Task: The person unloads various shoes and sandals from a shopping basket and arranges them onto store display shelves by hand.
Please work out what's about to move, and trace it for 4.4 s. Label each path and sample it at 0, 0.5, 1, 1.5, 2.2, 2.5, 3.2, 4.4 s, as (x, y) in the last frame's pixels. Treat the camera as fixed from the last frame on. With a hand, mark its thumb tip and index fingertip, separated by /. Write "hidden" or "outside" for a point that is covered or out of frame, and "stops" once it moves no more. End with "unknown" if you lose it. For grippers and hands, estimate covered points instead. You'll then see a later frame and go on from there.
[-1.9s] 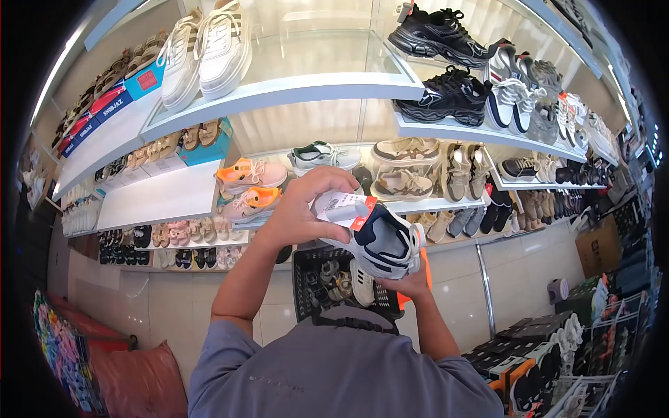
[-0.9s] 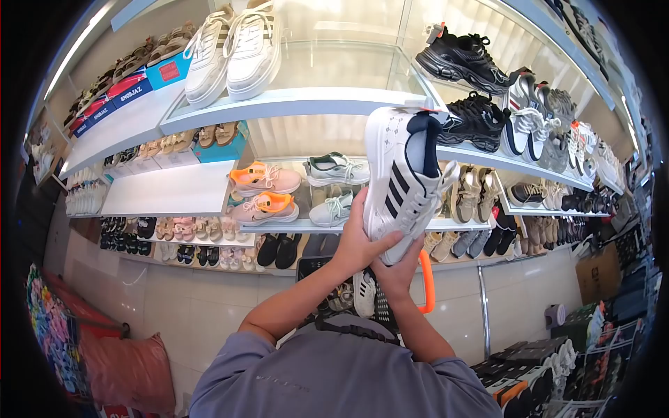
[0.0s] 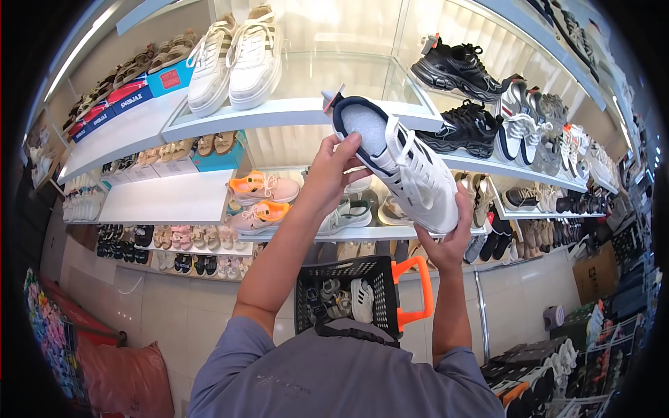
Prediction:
white sneaker with navy stripes: (399, 165) (395, 181) (409, 157) (408, 57) (376, 12) (373, 20) (372, 22) hidden
left hand: (353, 133)/(357, 136) (411, 171)/(426, 122) (461, 122)/(435, 92) (357, 98)/(334, 29) (331, 39)/outside (328, 40)/(321, 3) (329, 39)/(314, 8) (315, 340)/(311, 341)
right hand: (419, 226)/(460, 191) (388, 226)/(424, 178) (405, 175)/(417, 150) (423, 69)/(430, 65) (424, 35)/(433, 33) (410, 49)/(414, 42) (408, 64)/(420, 55) (364, 329)/(367, 326)

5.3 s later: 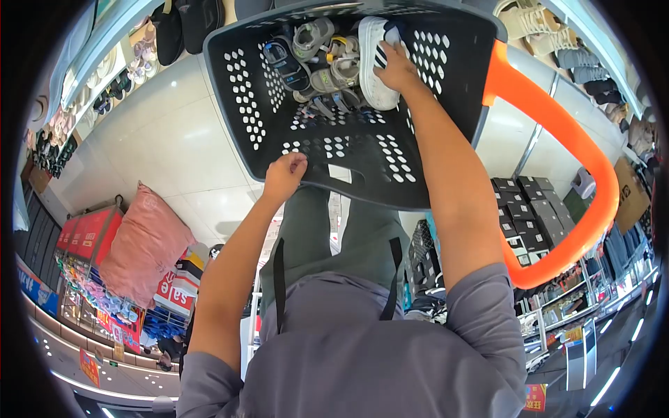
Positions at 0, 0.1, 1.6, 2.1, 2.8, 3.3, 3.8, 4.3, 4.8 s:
right hand: (379, 66)/(383, 48) (386, 79)/(391, 64) outside unknown

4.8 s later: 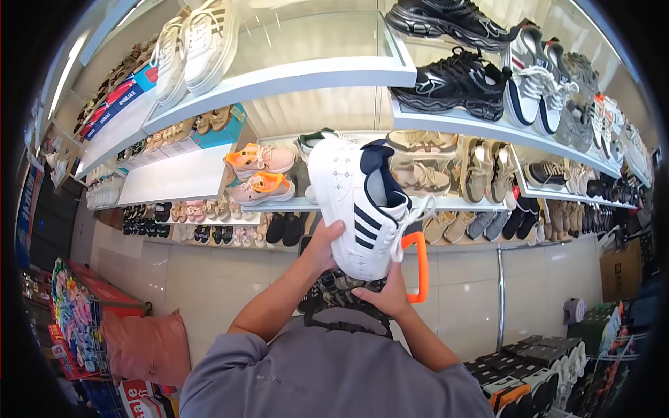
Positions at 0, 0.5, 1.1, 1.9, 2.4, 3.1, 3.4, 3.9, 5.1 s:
white sneaker with navy stripes: (361, 207) (329, 137) (303, 29) (309, 32) (288, 45) stops
black shopping basket with orange handle: (345, 291) (345, 291) (345, 291) (345, 291) (345, 291) (345, 291) (331, 269) (345, 272) (280, 284)
left hand: (338, 224)/(356, 204) (270, 137)/(276, 98) (263, 50)/(252, 56) (275, 54)/(250, 61) (115, 261)/(110, 240) (175, 259)/(176, 256) (170, 258)/(170, 258) (242, 249)/(242, 244) (249, 318)/(251, 320)
right hand: (355, 290)/(393, 240) (383, 221)/(438, 163) (379, 46)/(406, 17) (378, 50)/(399, 31) (356, 175)/(366, 161) (353, 273)/(361, 263) (366, 273)/(375, 264) (418, 259)/(430, 258) (331, 270)/(342, 267)

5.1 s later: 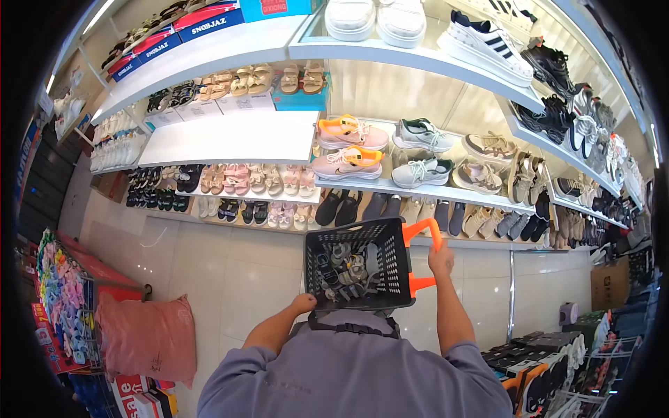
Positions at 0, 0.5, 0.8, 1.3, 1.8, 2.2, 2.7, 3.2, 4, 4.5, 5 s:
black shopping basket with orange handle: (356, 264) (324, 267) (315, 266) (308, 266) (291, 264) (277, 259) (270, 247) stops
gray and green child's sandal with tag: hidden hidden hidden hidden (287, 266) (287, 266) (287, 266) (287, 266) (287, 266) (284, 266) (266, 273)
gray and green child's sandal: hidden hidden hidden hidden (265, 235) (265, 235) (265, 235) (265, 235) (265, 235) (258, 226) (218, 225)
left hand: (316, 302)/(315, 305) (293, 306)/(294, 310) (298, 301)/(298, 304) (303, 283)/(302, 285) (252, 286)/(253, 287) (235, 293)/(235, 295) (258, 270)/(258, 272) (269, 288)/(269, 289) (269, 255)/(272, 251) (267, 256)/(269, 254) (250, 264)/(255, 255)
right hand: (432, 245)/(441, 244) (396, 253)/(403, 251) (379, 258)/(382, 251) (365, 262)/(368, 256) (348, 263)/(365, 263) (321, 260)/(338, 250) (295, 260)/(298, 250) (285, 304)/(287, 298) (276, 272)/(281, 269) (275, 274)/(280, 275) (263, 259)/(272, 260)

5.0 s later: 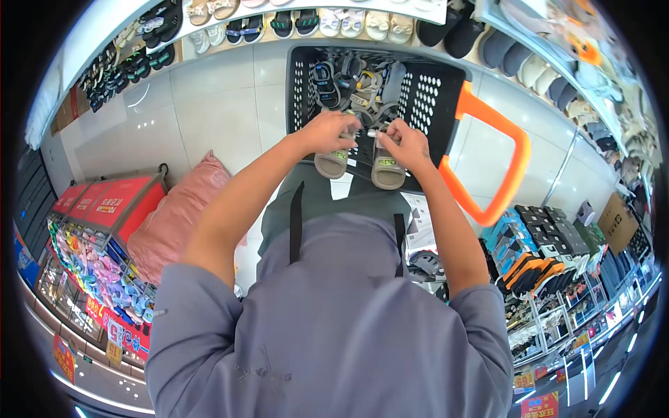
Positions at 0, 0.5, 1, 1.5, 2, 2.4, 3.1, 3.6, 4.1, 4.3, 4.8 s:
gray and green child's sandal with tag: (388, 162) (390, 211) (396, 246) (411, 263) (424, 296) (440, 261) (505, 220) (566, 210) hidden hidden hidden
gray and green child's sandal: (333, 153) (332, 371) outside outside outside outside outside hidden hidden hidden hidden
left hand: (351, 145)/(356, 126) (371, 202)/(385, 176) (363, 233)/(375, 213) (386, 239)/(376, 227) (392, 249)/(423, 241) (395, 232)/(415, 215) (462, 242)/(478, 226) (452, 346)/(511, 405) unknown
right hand: (379, 137)/(393, 136) (401, 172)/(406, 174) (438, 223)/(429, 220) (459, 249)/(450, 247) (451, 264)/(449, 259) (492, 235)/(530, 210) (395, 226)/(456, 181) (477, 232)/(505, 221) (466, 347)/(519, 338) (423, 399)/(494, 406) (394, 395)/(501, 382)

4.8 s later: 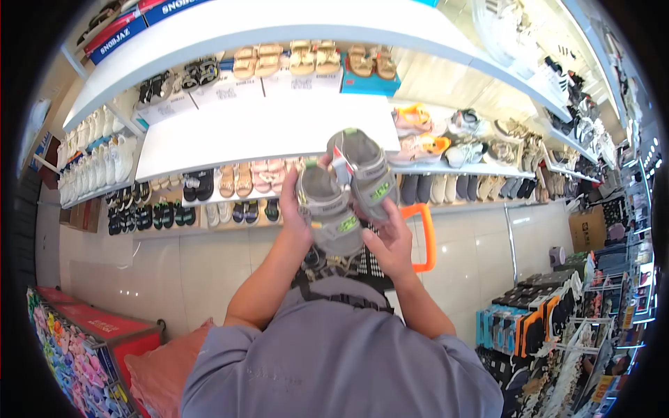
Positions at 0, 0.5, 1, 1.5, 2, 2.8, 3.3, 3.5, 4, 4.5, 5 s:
black shopping basket with orange handle: (350, 266) (350, 266) (350, 266) (350, 266) (350, 266) (350, 266) (350, 266) (350, 266) (350, 266) (350, 266) (326, 250)
gray and green child's sandal with tag: (363, 175) (493, 78) (445, 17) (440, 16) (442, 14) (447, 18) (447, 18) (447, 18) (447, 18) (447, 18) hidden
gray and green child's sandal: (328, 208) (334, 235) (327, 232) (330, 230) (326, 223) (348, 149) (406, 31) (406, 0) (400, 7) (407, 10) hidden
left hand: (293, 171)/(335, 157) (308, 197)/(336, 195) (298, 197)/(328, 193) (307, 192)/(337, 189) (298, 186)/(330, 179) (302, 100)/(350, 92) (320, 140)/(347, 138) (314, 182)/(331, 184) (274, 263)/(275, 268) (266, 281)/(266, 285) (262, 276)/(262, 280)
right hand: (368, 228)/(381, 195) (479, 128)/(484, 112) (442, 31)/(440, 34) (437, 30)/(441, 32) (445, 30)/(449, 30) (346, 209)/(392, 152) (394, 58)/(446, 29) (387, 17)/outside (382, 16)/outside (412, 194)/(431, 181) (423, 236)/(432, 233)

